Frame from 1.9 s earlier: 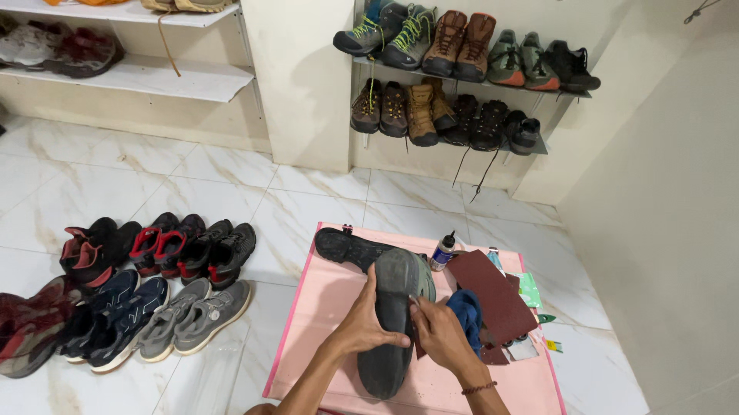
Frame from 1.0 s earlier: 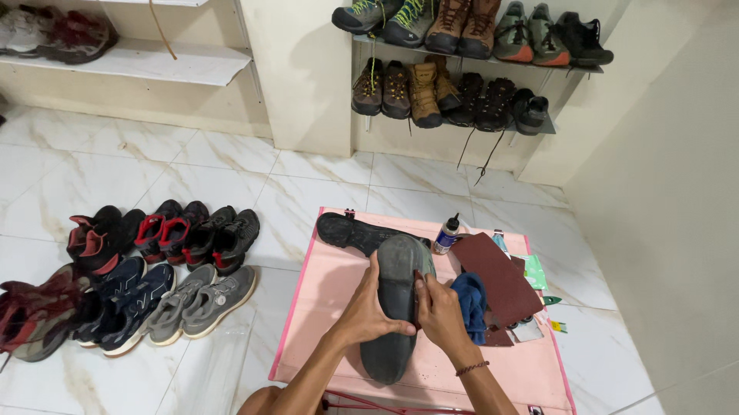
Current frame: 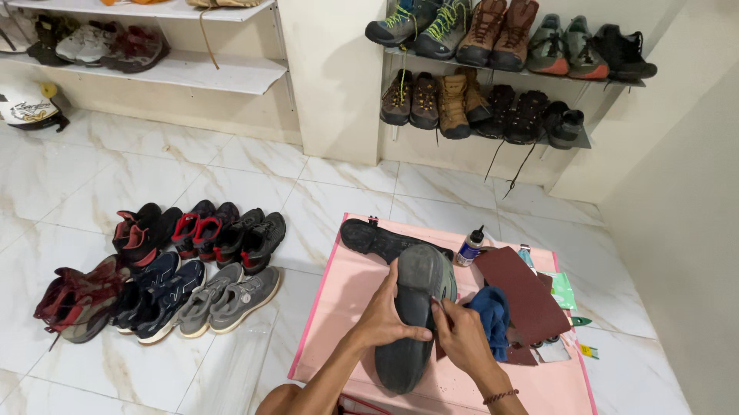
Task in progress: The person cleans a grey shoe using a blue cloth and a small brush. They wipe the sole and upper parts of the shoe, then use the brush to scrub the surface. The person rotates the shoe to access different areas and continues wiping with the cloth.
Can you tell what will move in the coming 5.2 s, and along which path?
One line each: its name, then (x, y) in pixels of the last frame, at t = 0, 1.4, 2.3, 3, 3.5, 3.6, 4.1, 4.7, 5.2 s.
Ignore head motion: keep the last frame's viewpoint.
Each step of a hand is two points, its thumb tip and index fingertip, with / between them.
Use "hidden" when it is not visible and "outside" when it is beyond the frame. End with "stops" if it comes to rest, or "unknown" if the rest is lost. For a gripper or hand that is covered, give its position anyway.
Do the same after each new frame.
grey-green hiking shoe: (413, 316) (417, 314) (419, 312) (415, 314) (412, 307) (409, 309) (411, 289) (422, 283) (429, 279)
small sandpaper scrap: (435, 301) (437, 301) (444, 292) (453, 290) (467, 302) (470, 304) hidden hidden hidden
left hand: (433, 337)/(395, 257) (439, 341)/(399, 256) (437, 338)/(397, 257) (434, 335)/(395, 257) (429, 333)/(392, 260) (427, 321)/(386, 260) (401, 271)/(373, 253) (400, 268)/(396, 248) (393, 269)/(393, 241)
right hand: (435, 304)/(447, 325) (439, 309)/(443, 326) (440, 303)/(448, 322) (455, 296)/(463, 320) (449, 329)/(454, 347) (467, 312)/(468, 332) (458, 325)/(449, 322) (429, 311)/(448, 286) (432, 309)/(458, 287)

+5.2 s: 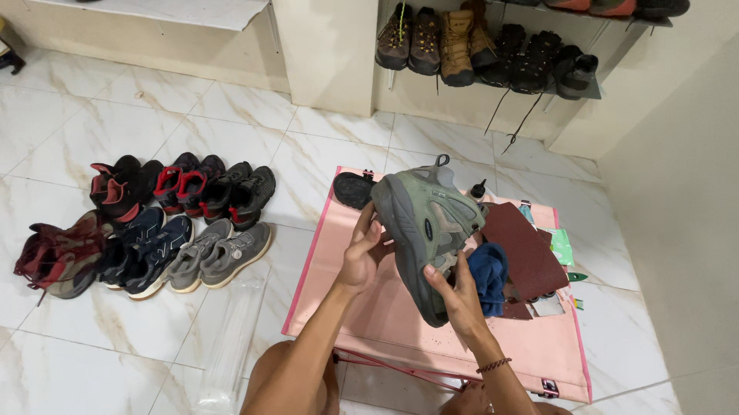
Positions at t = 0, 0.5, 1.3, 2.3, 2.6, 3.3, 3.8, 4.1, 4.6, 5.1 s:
grey-green hiking shoe: (425, 236) (420, 243) (441, 244) (439, 242) (450, 234) (459, 235) (458, 231) (444, 233) (407, 239) (418, 234)
left hand: (388, 227)/(388, 197) (410, 238)/(385, 198) (430, 264)/(403, 218) (428, 297)/(393, 216) (426, 293)/(406, 252) (427, 270)/(397, 228) (419, 265)/(397, 222) (390, 235)/(382, 212) (316, 208)/(328, 212) (358, 222)/(368, 237)
right hand: (429, 268)/(454, 244) (432, 260)/(426, 252) (478, 258)/(442, 246) (478, 237)/(502, 225) (495, 235)/(515, 226) (510, 239)/(529, 237) (524, 252)/(501, 251) (516, 241)/(503, 249) (475, 248)/(458, 264) (478, 251)/(460, 264)

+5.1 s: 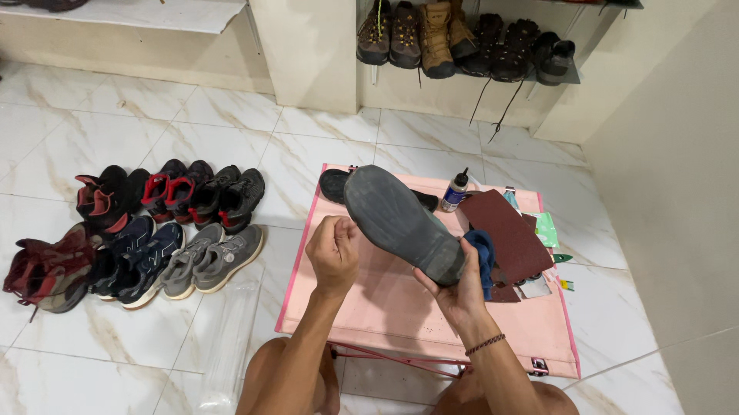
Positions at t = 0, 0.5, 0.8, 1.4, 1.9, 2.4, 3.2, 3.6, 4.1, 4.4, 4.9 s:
grey-green hiking shoe: (404, 226) (404, 231) (406, 225) (402, 226) (381, 244) (384, 255) (380, 260) (378, 255) (382, 262) stops
left hand: (342, 217)/(353, 231) (433, 269)/(402, 220) (431, 272)/(440, 246) (416, 247)/(402, 205) (398, 290)/(413, 225) (392, 281)/(401, 233) (402, 283)/(397, 235) (406, 282)/(390, 233) (413, 282)/(396, 238) (410, 282)/(395, 238) (393, 285)/(395, 240)
right hand: (462, 238)/(447, 253) (460, 236)/(446, 252) (463, 240)/(445, 255) (457, 236)/(444, 256) (436, 237)/(443, 262) (424, 252)/(445, 222) (449, 232)/(441, 231) (454, 239)/(447, 225) (441, 250)/(450, 231) stops

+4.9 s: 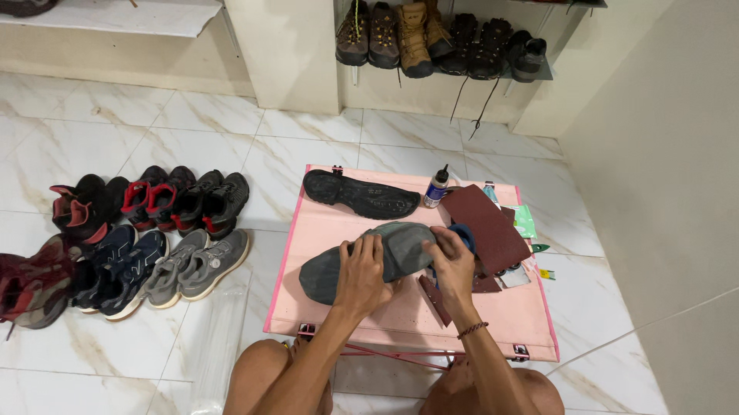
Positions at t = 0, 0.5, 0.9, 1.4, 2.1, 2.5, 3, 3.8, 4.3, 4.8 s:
folded sandpaper strip with white backing: (434, 301) (434, 301) (434, 301) (434, 301) (434, 301) (431, 300) (433, 226) (393, 220) (386, 229) (398, 211)
left hand: (379, 282)/(380, 238) (378, 281)/(386, 240) (381, 278)/(386, 242) (401, 272)/(375, 234) (403, 268)/(399, 236) (404, 268)/(390, 227) (407, 267)/(374, 222) (395, 271)/(380, 228) (406, 260)/(376, 226) (405, 260)/(375, 227)
right hand: (424, 246)/(431, 226) (421, 234)/(420, 224) (419, 235)/(415, 230) (432, 234)/(430, 223) (448, 253)/(438, 255) (426, 299)/(435, 287) (433, 226)/(440, 244) (395, 230)/(407, 246) (396, 246)/(418, 243) (407, 224)/(422, 232)

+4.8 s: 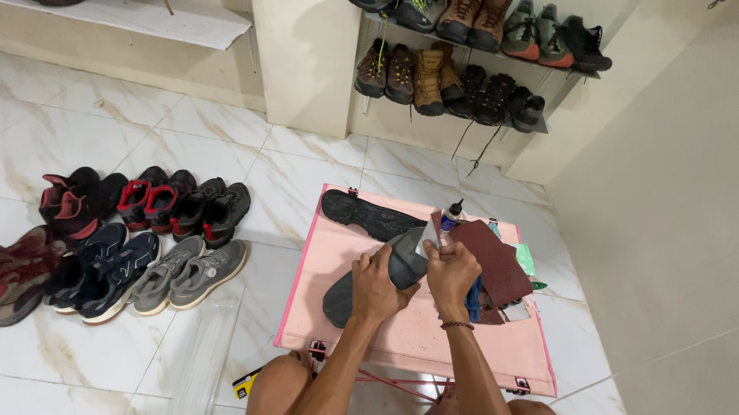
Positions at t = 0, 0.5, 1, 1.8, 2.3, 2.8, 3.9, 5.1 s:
folded sandpaper strip with white backing: (431, 235) (419, 240) (405, 243) (463, 241) (462, 257) (435, 230) (419, 231) (448, 229)
left hand: (419, 284)/(393, 248) (414, 283)/(392, 249) (403, 278)/(393, 250) (424, 295)/(399, 257) stops
right hand: (422, 249)/(436, 258) (412, 253)/(424, 265) (402, 257)/(415, 269) (449, 246)/(459, 258) (452, 264)/(464, 262) (431, 242)/(441, 247) (422, 248)/(427, 246) (446, 251)/(451, 252)

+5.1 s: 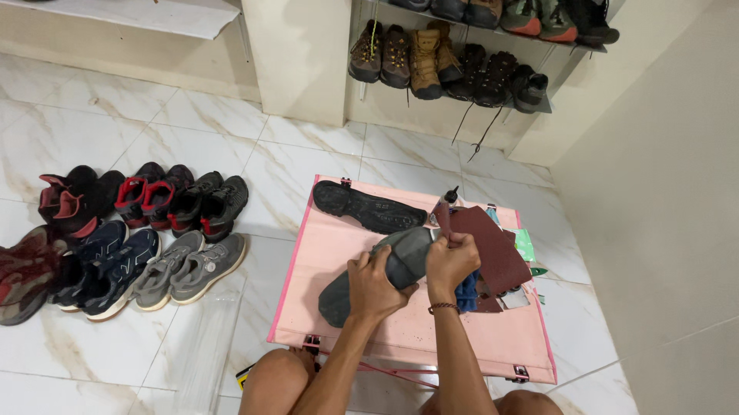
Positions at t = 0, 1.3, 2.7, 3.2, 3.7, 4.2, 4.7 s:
grey-green hiking shoe: (378, 274) (374, 268) (377, 267) (374, 269) (393, 258) (387, 259) (397, 265)
folded sandpaper strip with white backing: (442, 219) (413, 246) (434, 229) (397, 253) (434, 277) (431, 276) (435, 261)
left hand: (416, 284)/(391, 250) (406, 271)/(374, 239) (411, 281)/(380, 243) (408, 278)/(379, 243) (410, 261)/(377, 232) (397, 256)/(367, 232) (415, 266)/(383, 233)
right hand: (443, 241)/(448, 242) (416, 253)/(419, 260) (435, 241)/(443, 250) (411, 257)/(417, 263) (438, 281)/(440, 286) (436, 281)/(432, 286) (427, 272)/(433, 270)

